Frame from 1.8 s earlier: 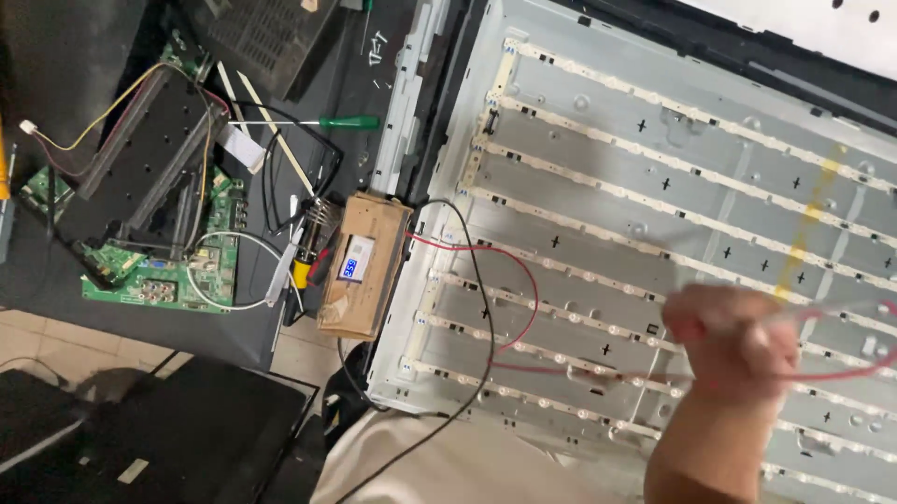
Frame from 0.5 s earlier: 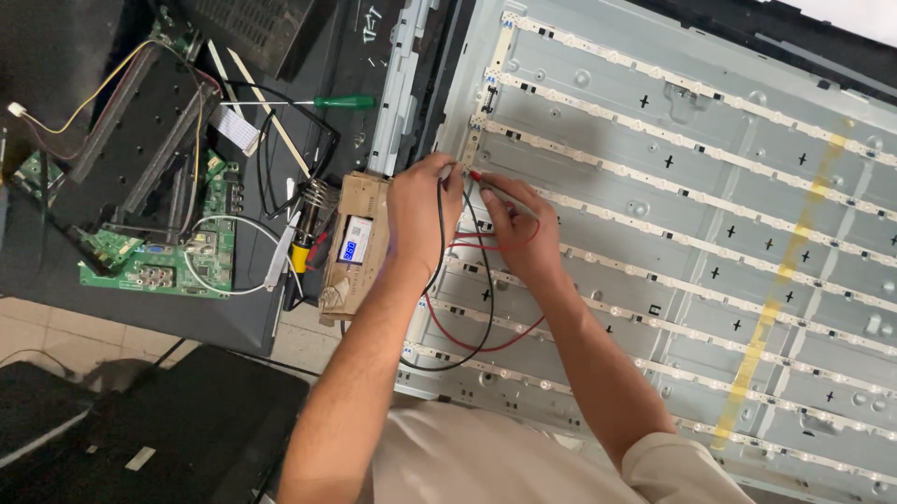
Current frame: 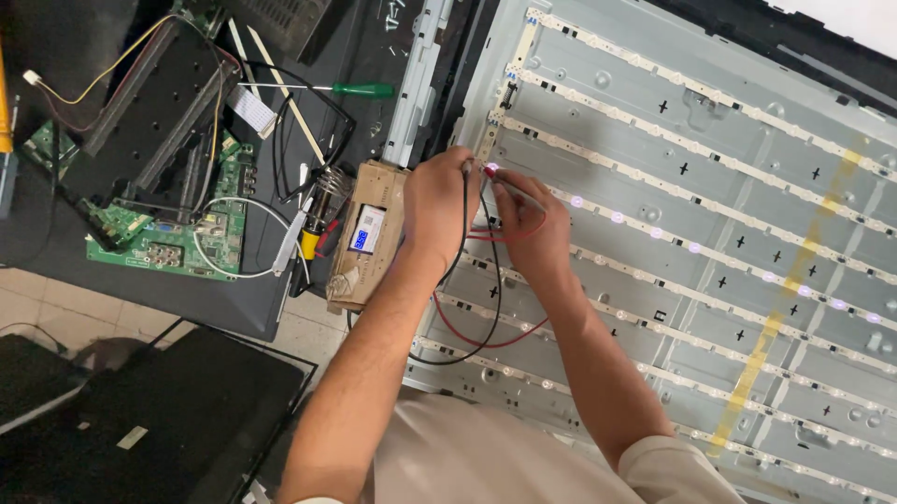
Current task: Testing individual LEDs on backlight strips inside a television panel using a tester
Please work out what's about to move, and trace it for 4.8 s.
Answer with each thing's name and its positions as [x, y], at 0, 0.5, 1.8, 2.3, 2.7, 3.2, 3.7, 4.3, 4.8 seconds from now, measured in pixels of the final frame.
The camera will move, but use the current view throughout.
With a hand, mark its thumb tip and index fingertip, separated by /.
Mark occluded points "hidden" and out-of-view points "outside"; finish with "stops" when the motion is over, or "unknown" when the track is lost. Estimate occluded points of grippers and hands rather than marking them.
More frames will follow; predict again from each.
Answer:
red-tipped test probe: [513, 189] [513, 189] [509, 191] [505, 193] [508, 191] [508, 193] [529, 204] [540, 210] [537, 208]
black-tipped test probe: [467, 171] [471, 168] [474, 166] [466, 168] [471, 167] [472, 169] [462, 170] [472, 189] [472, 187]
left hand: [477, 164]/[476, 164] [476, 163]/[478, 186] [479, 161]/[476, 173] [477, 164]/[476, 162] [473, 163]/[474, 171] [477, 164]/[474, 175] [478, 159]/[477, 157] [490, 175]/[487, 173] [490, 173]/[488, 171]
right hand: [496, 185]/[495, 174] [497, 186]/[496, 173] [492, 190]/[495, 179] [492, 190]/[494, 176] [490, 190]/[493, 176] [493, 193]/[496, 179] [510, 192]/[512, 175] [525, 201]/[524, 187] [520, 199]/[520, 183]

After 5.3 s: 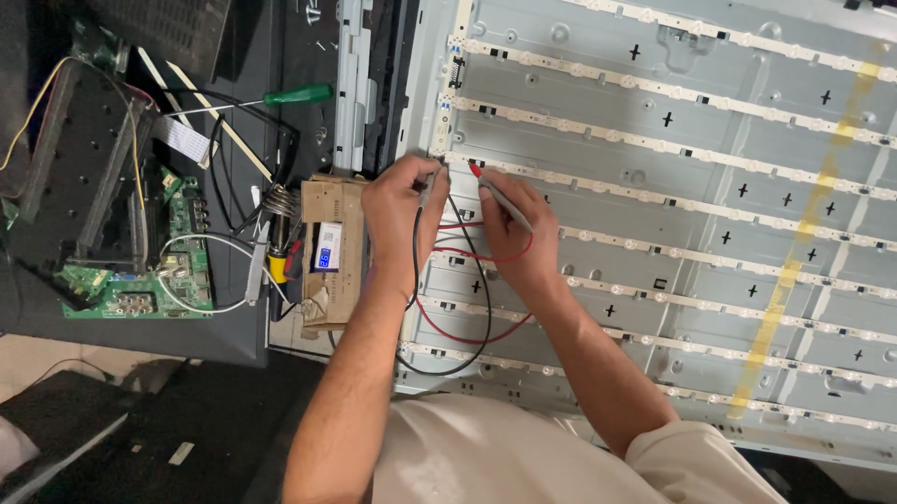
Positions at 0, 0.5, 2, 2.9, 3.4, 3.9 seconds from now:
red-tipped test probe: [502, 199] [502, 198] [469, 205] [465, 208] [500, 220] [541, 216]
right hand: [483, 189]/[482, 175] [483, 190]/[482, 174] [454, 194]/[450, 176] [451, 196]/[450, 174] [483, 209]/[480, 191] [525, 207]/[526, 190]

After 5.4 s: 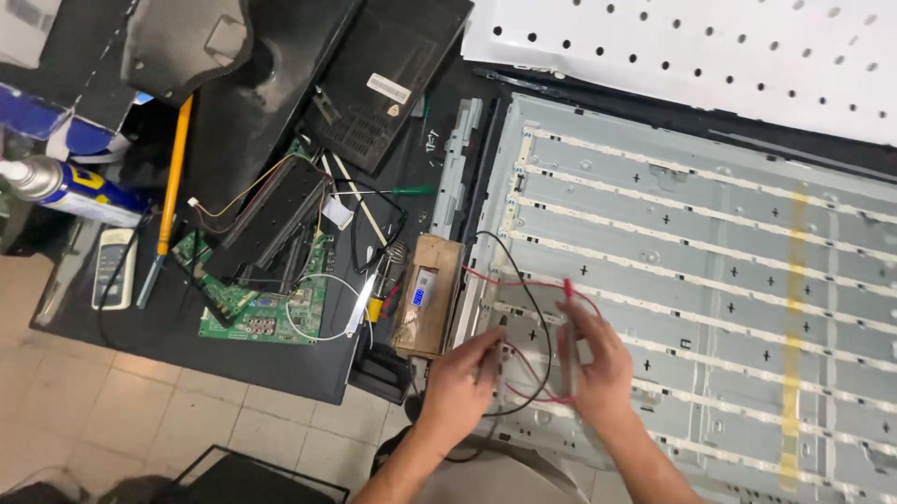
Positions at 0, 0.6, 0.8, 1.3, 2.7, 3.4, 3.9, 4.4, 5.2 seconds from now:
red-tipped test probe: [570, 336] [488, 377] [497, 362] [509, 320] [510, 261] stops
black-tipped test probe: [499, 350] [482, 374] [502, 350] [548, 300] [563, 250] stops
left hand: [496, 355]/[505, 332] [489, 371]/[499, 371] [492, 357]/[497, 361] [507, 328]/[523, 324] [518, 241]/[514, 238] stops
right hand: [562, 333]/[561, 304] [502, 385]/[491, 353] [519, 363]/[499, 343] [554, 303]/[548, 295] [548, 240]/[545, 232] stops

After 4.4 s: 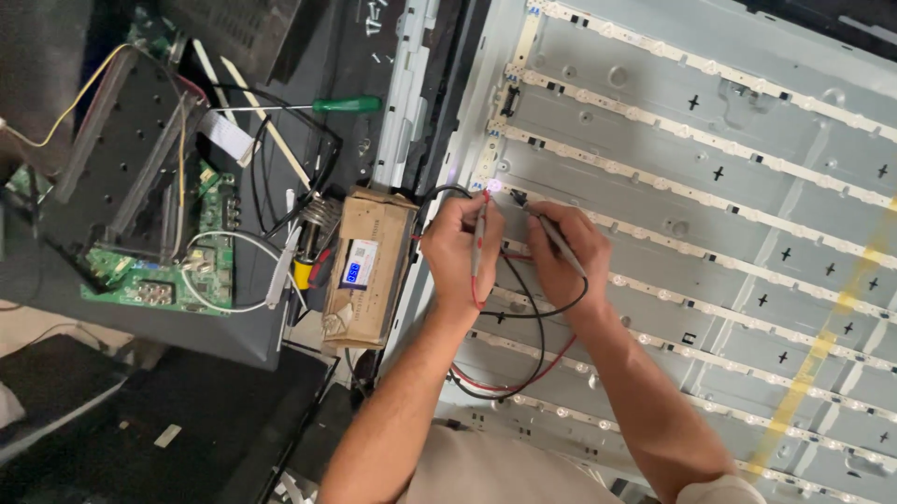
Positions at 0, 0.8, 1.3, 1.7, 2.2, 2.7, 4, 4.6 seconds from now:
red-tipped test probe: [479, 234] [480, 231] [480, 230] [480, 230] [478, 231] [501, 244] stops
black-tipped test probe: [552, 232] [551, 230] [551, 231] [550, 232] [552, 233] [628, 264] [598, 256] [594, 258]
left hand: [490, 203]/[487, 202] [490, 205]/[486, 204] [488, 205]/[485, 205] [487, 201]/[486, 204] [491, 203]/[486, 203] [518, 213]/[513, 208] [511, 208]/[509, 208] [512, 206]/[513, 208]
right hand: [533, 218]/[533, 208] [536, 216]/[535, 205] [538, 216]/[534, 205] [538, 217]/[535, 206] [533, 217]/[531, 209] [611, 247]/[615, 236] [579, 239]/[579, 230] [581, 237]/[580, 228]

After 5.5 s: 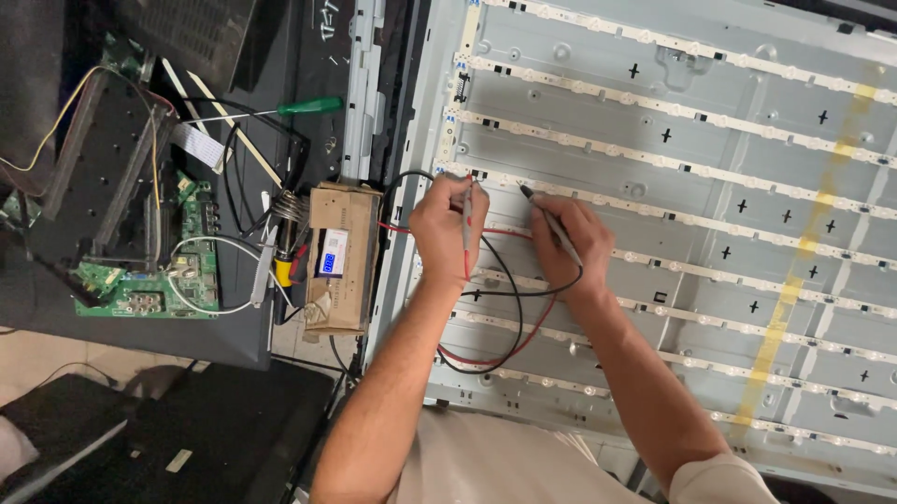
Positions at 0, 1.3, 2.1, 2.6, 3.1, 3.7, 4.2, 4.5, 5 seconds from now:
red-tipped test probe: [467, 217] [466, 216] [466, 217] [457, 234] [449, 267] [440, 269] [440, 267] [452, 274] [466, 226]
black-tipped test probe: [552, 224] [552, 223] [552, 223] [554, 229] [515, 237] [498, 240] [508, 257] [531, 275] [551, 214]
left hand: [475, 187]/[473, 188] [474, 187]/[473, 187] [471, 187]/[472, 189] [492, 192]/[499, 193] [519, 220]/[521, 218] [502, 236]/[509, 239] [506, 224]/[511, 230] [513, 235]/[519, 244] [479, 199]/[472, 196]
right hand: [539, 208]/[536, 200] [538, 206]/[537, 202] [537, 206]/[534, 199] [535, 225]/[542, 207] [538, 253]/[520, 265] [512, 264]/[508, 287] [522, 252]/[510, 225] [520, 256]/[513, 245] [536, 199]/[540, 187]

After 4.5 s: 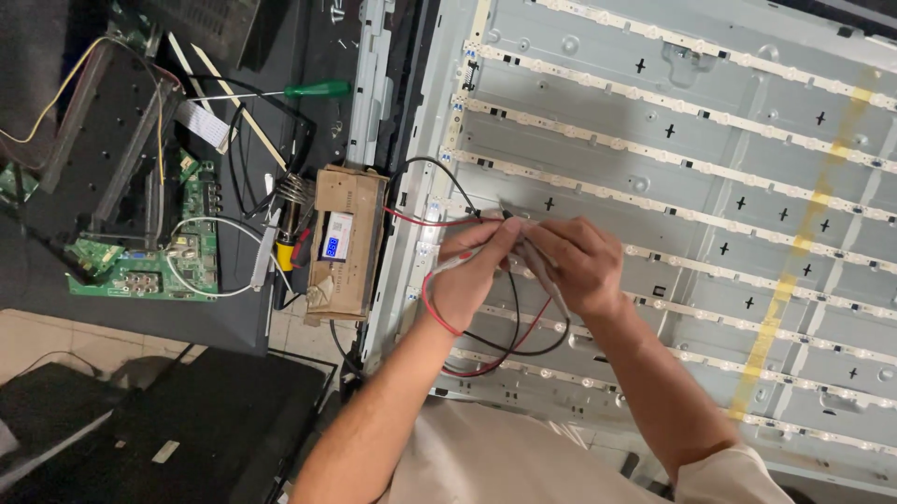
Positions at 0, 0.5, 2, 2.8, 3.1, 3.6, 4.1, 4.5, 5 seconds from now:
red-tipped test probe: [460, 259] [474, 211] [473, 203] [476, 202] [513, 211] stops
black-tipped test probe: [538, 262] [559, 202] [561, 208] [563, 208] [621, 227] [610, 229] stops
left hand: [522, 221]/[527, 230] [488, 185]/[482, 182] [483, 169]/[479, 170] [486, 172]/[482, 170] [529, 184]/[526, 184] [521, 187]/[520, 185] stops
right hand: [528, 242]/[522, 231] [545, 188]/[549, 175] [543, 193]/[549, 182] [550, 189]/[556, 178] [608, 210]/[615, 199] [596, 211]/[604, 201] [589, 209]/[597, 199] stops

